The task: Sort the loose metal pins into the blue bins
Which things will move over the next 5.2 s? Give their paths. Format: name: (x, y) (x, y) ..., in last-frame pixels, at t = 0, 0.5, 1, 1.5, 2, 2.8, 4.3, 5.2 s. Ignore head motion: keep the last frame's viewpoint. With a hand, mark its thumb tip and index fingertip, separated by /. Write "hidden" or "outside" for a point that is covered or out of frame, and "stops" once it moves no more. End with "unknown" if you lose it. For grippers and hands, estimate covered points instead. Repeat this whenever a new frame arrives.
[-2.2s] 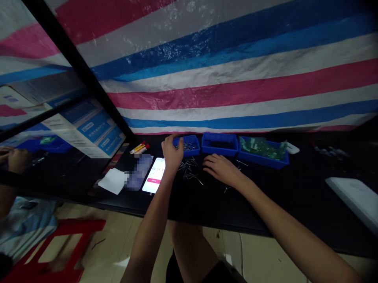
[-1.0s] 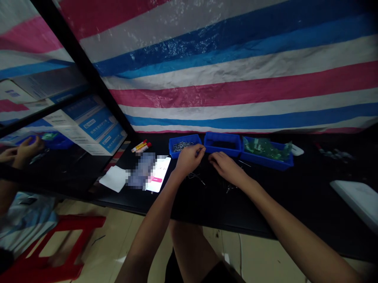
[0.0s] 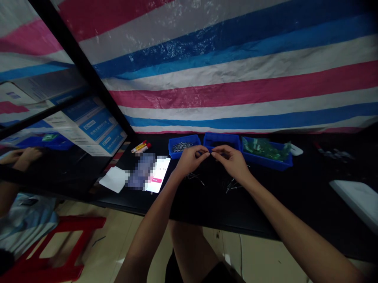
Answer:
left hand: (209, 153)/(210, 153) (211, 156)/(211, 153) (212, 155)/(211, 153) (209, 154)/(209, 152) (210, 155)/(211, 153) (200, 145)/(202, 142) (202, 146)/(203, 147) (206, 151)/(207, 153)
right hand: (212, 153)/(213, 151) (214, 153)/(213, 155) (212, 154)/(212, 153) (212, 153)/(213, 148) (212, 154)/(210, 155) (203, 173)/(196, 169) (209, 160)/(204, 145) (216, 152)/(213, 150)

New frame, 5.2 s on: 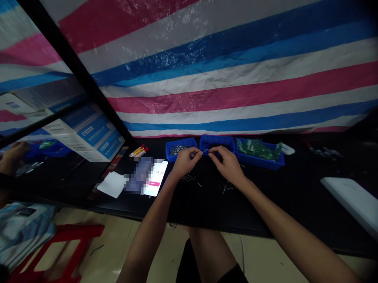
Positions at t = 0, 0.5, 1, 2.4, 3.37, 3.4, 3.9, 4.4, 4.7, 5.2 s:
thin metal pin: hidden hidden hidden hidden (203, 167) (203, 167) (207, 156) (199, 153) (194, 153) (189, 148)
left hand: (202, 153)/(203, 155) (203, 154)/(202, 153) (177, 142)/(177, 140) (187, 145)/(189, 145) (190, 146)/(193, 147) (190, 146)/(193, 147) (206, 156)/(205, 159) (202, 154)/(202, 154) (199, 153)/(199, 152) (194, 147)/(194, 147)
right hand: (211, 154)/(209, 152) (212, 153)/(210, 147) (208, 159)/(203, 156) (201, 167)/(200, 170) (208, 167)/(208, 169) (208, 167)/(208, 169) (208, 160)/(207, 162) (211, 156)/(209, 153) stops

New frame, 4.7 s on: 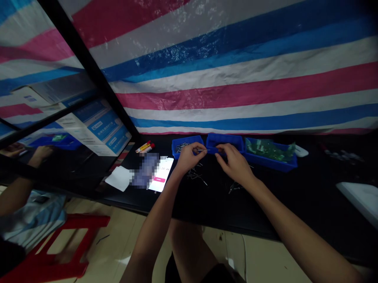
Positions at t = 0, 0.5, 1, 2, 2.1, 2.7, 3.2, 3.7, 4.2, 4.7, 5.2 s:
thin metal pin: hidden hidden hidden hidden hidden (215, 153) (212, 151) (209, 146) hidden hidden hidden
left hand: (206, 151)/(206, 150) (201, 145)/(201, 145) (186, 140)/(179, 131) (193, 142)/(193, 138) (193, 142)/(193, 137) (213, 153)/(214, 154) (210, 152)/(209, 150) (204, 147)/(204, 147) (186, 140)/(183, 132) (194, 143)/(193, 138) (200, 145)/(200, 142)
right hand: (217, 155)/(215, 149) (218, 155)/(215, 150) (206, 173)/(198, 163) (216, 164)/(210, 164) (215, 163)/(209, 163) (216, 154)/(215, 152) (216, 153)/(216, 145) (215, 154)/(215, 149) (211, 163)/(206, 157) (209, 169)/(209, 171) (213, 162)/(210, 161)

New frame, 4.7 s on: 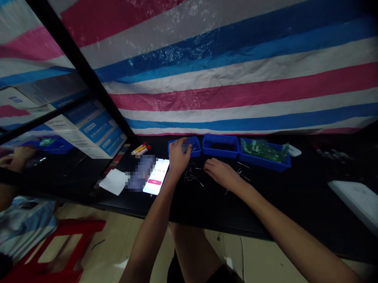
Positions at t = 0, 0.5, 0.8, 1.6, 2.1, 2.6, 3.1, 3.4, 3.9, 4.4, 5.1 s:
pile of loose metal pins: (191, 174) (191, 174) (191, 174) (191, 174) (191, 174) (191, 174) (191, 174) hidden hidden hidden (212, 192)
left hand: (190, 144)/(189, 139) (196, 146)/(196, 143) (209, 157)/(207, 160) (206, 157)/(207, 154) (205, 156)/(205, 148) (187, 139)/(192, 142) (201, 154)/(198, 158) (198, 169)/(191, 159) (199, 165)/(192, 158) (197, 162)/(193, 159) (213, 186)/(203, 163)
right hand: (206, 170)/(205, 173) (209, 163)/(206, 162) (210, 160)/(208, 155) (212, 157)/(210, 157) (216, 155)/(213, 156) (224, 147)/(220, 145) (216, 154)/(212, 161) (240, 147)/(233, 156) (250, 167)/(250, 176) (242, 169)/(242, 165) (238, 161)/(220, 161)

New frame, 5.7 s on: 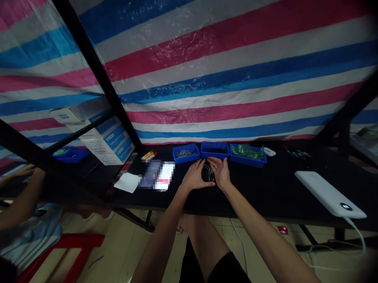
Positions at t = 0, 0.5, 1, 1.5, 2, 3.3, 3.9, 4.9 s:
left hand: (215, 185)/(206, 160) (215, 180)/(211, 162) (213, 171)/(212, 164) (212, 182)/(204, 161) (215, 191)/(207, 161) (214, 174)/(211, 172) (206, 155)/(204, 155) (188, 146)/(187, 142)
right hand: (227, 157)/(210, 158) (222, 157)/(212, 158) (223, 157)/(213, 159) (225, 157)/(214, 160) (227, 157)/(214, 160) (222, 157)/(212, 162) (217, 153)/(212, 152) (209, 163)/(207, 162)

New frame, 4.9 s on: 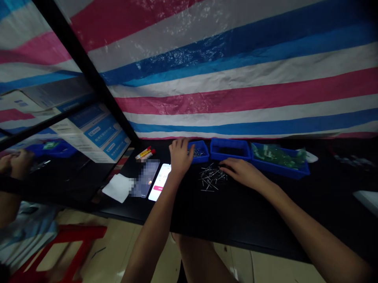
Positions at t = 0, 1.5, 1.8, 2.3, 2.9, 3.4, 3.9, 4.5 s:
thin metal pin: hidden hidden hidden hidden hidden (223, 172) (217, 160) (218, 158)
left hand: (194, 145)/(192, 139) (215, 156)/(215, 156) (214, 155)/(215, 154) (214, 155)/(214, 156) (212, 155)/(213, 154) (190, 144)/(186, 138) (207, 150)/(206, 149) (215, 158)/(215, 157)
right hand: (221, 168)/(218, 166) (223, 158)/(224, 155) (222, 158)/(223, 155) (223, 156)/(223, 157) (224, 155)/(224, 153) (222, 173)/(228, 174) (222, 164)/(224, 167) (225, 160)/(222, 158)

